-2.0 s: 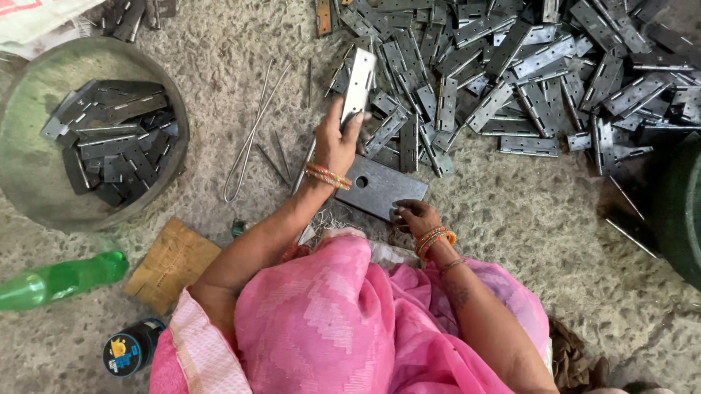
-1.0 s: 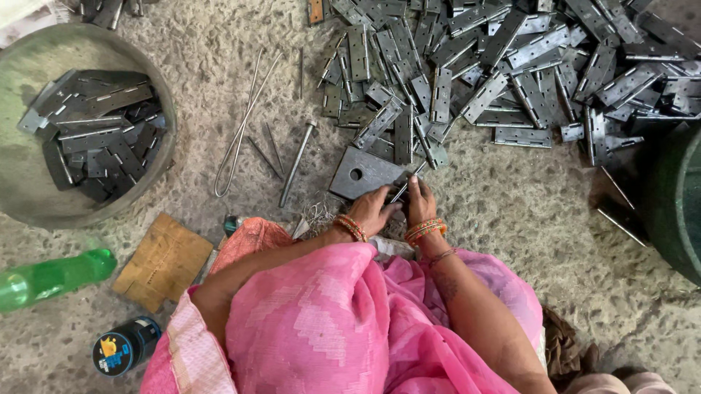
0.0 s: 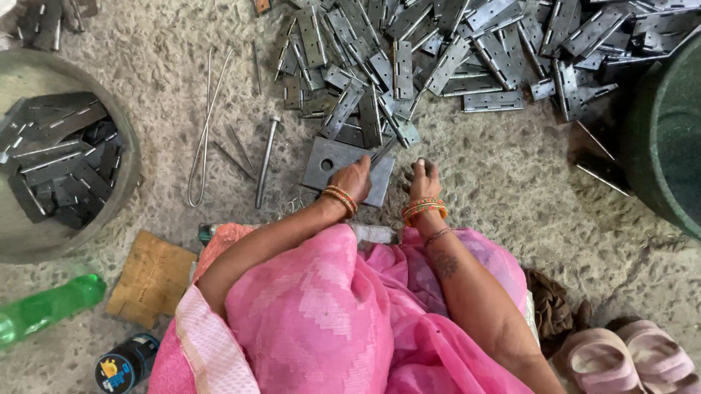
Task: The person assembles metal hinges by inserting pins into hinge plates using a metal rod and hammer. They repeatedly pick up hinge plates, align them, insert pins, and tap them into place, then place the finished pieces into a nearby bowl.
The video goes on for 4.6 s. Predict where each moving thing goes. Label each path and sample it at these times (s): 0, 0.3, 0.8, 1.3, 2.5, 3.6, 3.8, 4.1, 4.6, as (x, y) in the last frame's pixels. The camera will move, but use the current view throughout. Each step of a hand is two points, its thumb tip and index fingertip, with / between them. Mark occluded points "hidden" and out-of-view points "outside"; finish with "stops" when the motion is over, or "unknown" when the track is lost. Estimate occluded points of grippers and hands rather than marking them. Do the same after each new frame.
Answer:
steel butt hinge: (381, 153) (383, 173) (386, 160) (389, 171) (384, 179) (387, 177) (387, 175) (386, 172) (352, 171)
long steel bolt: (266, 162) (266, 162) (266, 162) (266, 162) (258, 153) (382, 151) (445, 165) (375, 155) (348, 87)
left hand: (367, 173)/(364, 162) (380, 190)/(374, 175) (378, 184)/(369, 160) (351, 174)/(340, 156) (241, 184)/(236, 168) (367, 157)/(367, 153) (392, 174)/(408, 156) (353, 162)/(355, 154) (303, 141)/(295, 126)
right hand: (419, 149)/(417, 148) (394, 152)/(387, 162) (396, 150)/(382, 163) (400, 150)/(387, 160) (379, 171)/(391, 159) (384, 175)/(395, 171) (402, 173)/(392, 170) (382, 177)/(391, 172) (358, 178)/(361, 166)

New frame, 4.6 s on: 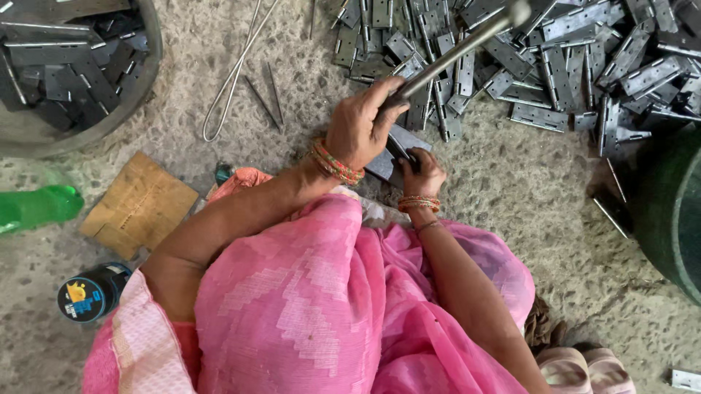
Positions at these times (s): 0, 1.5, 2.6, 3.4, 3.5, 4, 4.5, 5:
steel butt hinge: (401, 151) (401, 160) (419, 171) (420, 172) (420, 173) (406, 182) (419, 154) (416, 160)
long steel bolt: (444, 62) (400, 141) (388, 162) (383, 136) (398, 138) (350, 161) (352, 136) (441, 138)
left hand: (398, 108)/(394, 88) (383, 160)/(374, 152) (369, 173)/(361, 166) (363, 157)/(353, 148) (369, 166)/(360, 156) (340, 177)/(327, 173) (345, 147)/(331, 150) (401, 172)/(400, 148)
right hand: (404, 161)/(413, 149) (409, 165)/(415, 158) (428, 170)/(435, 171) (425, 174)/(430, 179) (426, 176)/(433, 179) (408, 180)/(424, 173) (414, 147)/(416, 149) (408, 154)/(420, 147)

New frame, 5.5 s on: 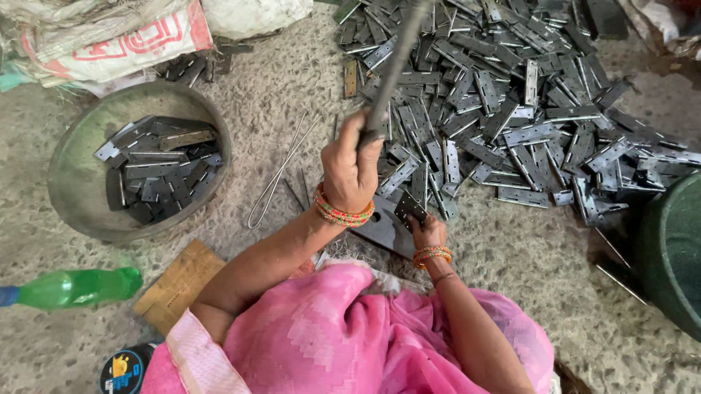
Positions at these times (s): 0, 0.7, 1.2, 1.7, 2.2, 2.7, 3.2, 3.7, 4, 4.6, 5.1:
steel butt hinge: (411, 210) (410, 212) (410, 214) (411, 213) (408, 221) (392, 219) (184, 142) stops
steel butt hinge: (398, 175) (398, 175) (398, 175) (398, 175) (398, 175) (398, 175) (398, 175) (404, 159) (409, 154) (409, 116) (380, 206)
long steel bolt: (394, 68) (416, 80) (394, 199) (393, 202) (328, 199) (349, 199) (338, 209) stops
left hand: (371, 147)/(373, 134) (379, 150)/(377, 131) (378, 214)/(372, 213) (379, 212)/(373, 208) (322, 203)/(316, 202) (370, 194)/(372, 199) (315, 154)/(313, 156) (416, 164)/(410, 145) (426, 163)/(427, 137) (417, 122)/(405, 116) (385, 213)/(380, 203)
right hand: (407, 211)/(414, 210) (406, 210)/(417, 211) (404, 214)/(413, 212) (403, 212)/(412, 215) (405, 212)/(406, 218) (404, 213)/(390, 218) (442, 205)/(431, 203) (455, 202)/(446, 200) (453, 195)/(444, 192) (456, 195)/(447, 192) (408, 210)/(401, 210)

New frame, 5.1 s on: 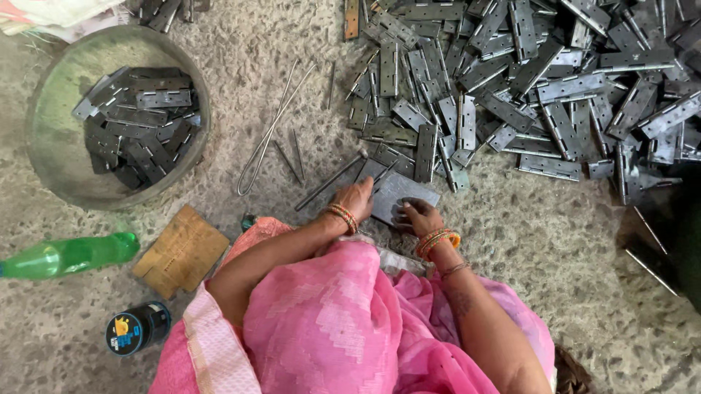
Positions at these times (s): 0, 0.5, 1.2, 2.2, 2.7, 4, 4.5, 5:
steel butt hinge: (379, 178) (426, 194) (427, 197) (400, 197) (399, 199) (411, 198) (403, 200) (428, 207)
long steel bolt: (331, 181) (331, 181) (331, 181) (328, 179) (335, 164) (390, 195) (367, 178) (375, 211)
left hand: (376, 196)/(371, 184) (421, 206)/(409, 192) (411, 219)/(409, 188) (306, 184)/(307, 178) (328, 169)/(321, 171) (383, 213)/(370, 209) (362, 194)/(354, 199) (363, 229)/(355, 221)
right hand: (403, 195)/(397, 192) (436, 182)/(421, 185) (440, 189)/(425, 202) (397, 206)/(401, 185) (401, 212)/(411, 206) (414, 212)/(420, 207) (416, 214)/(432, 203) (423, 223)/(446, 221)

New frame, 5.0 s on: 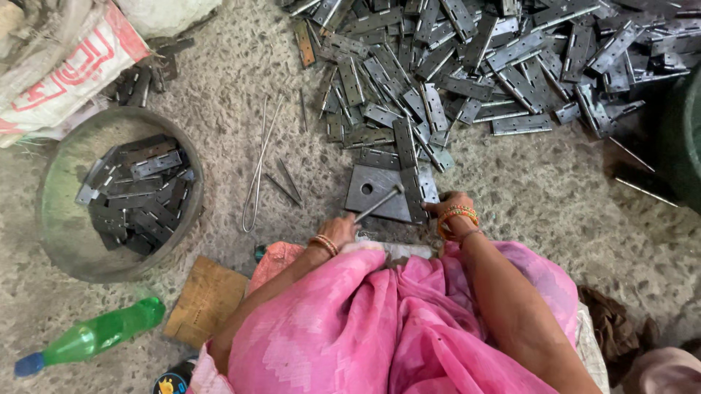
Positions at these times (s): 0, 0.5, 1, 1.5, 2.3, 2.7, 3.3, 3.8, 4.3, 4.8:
steel butt hinge: (421, 192) (421, 193) (424, 199) (418, 181) (412, 175) (420, 169) (429, 176) (423, 182) (364, 206) (180, 148)
long steel bolt: (372, 207) (377, 185) (368, 207) (358, 188) (378, 168) (395, 168) (301, 178) (311, 183) stops
left hand: (365, 224)/(356, 220) (375, 195)/(371, 188) (359, 219)/(349, 217) (353, 198)/(343, 208) (367, 185)/(355, 189) (366, 196)/(356, 195) (287, 199)/(282, 204) (361, 228)/(355, 221) (310, 247)/(308, 240) (74, 255)/(104, 246)
right hand: (419, 204)/(440, 198) (418, 202)/(439, 199) (417, 211)/(436, 206) (409, 183)/(418, 181) (399, 183)/(408, 176) (387, 186)/(414, 186) (392, 198)/(396, 195) (376, 217)/(373, 222) (381, 251)/(376, 246) (371, 268)/(366, 253)

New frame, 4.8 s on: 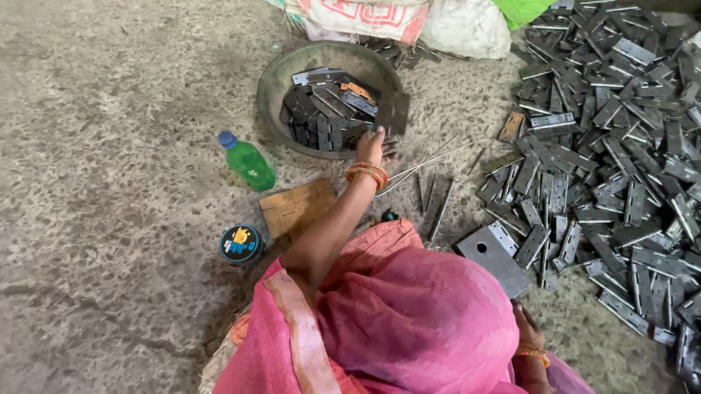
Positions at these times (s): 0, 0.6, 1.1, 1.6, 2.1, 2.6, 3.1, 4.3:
steel butt hinge: (392, 113) (346, 119) (346, 119) (346, 119) (346, 119) (346, 119) (346, 119) hidden
steel block with a hole: (493, 263) (493, 263) (493, 263) (493, 263) (493, 263) (493, 263) (504, 271) (552, 277)
left hand: (384, 120)/(389, 130) (405, 245)/(404, 234) (338, 232)/(341, 232) (358, 144)/(364, 145) (548, 253)/(552, 250) (532, 265)/(523, 259) (541, 272)/(534, 260) (601, 239)/(580, 234)
right hand: (504, 296)/(503, 285) (517, 303)/(515, 294) (461, 330)/(461, 307) (454, 343)/(448, 324) (471, 359)/(462, 342) (473, 337)/(462, 321) (596, 309)/(593, 297) (616, 297)/(612, 289)

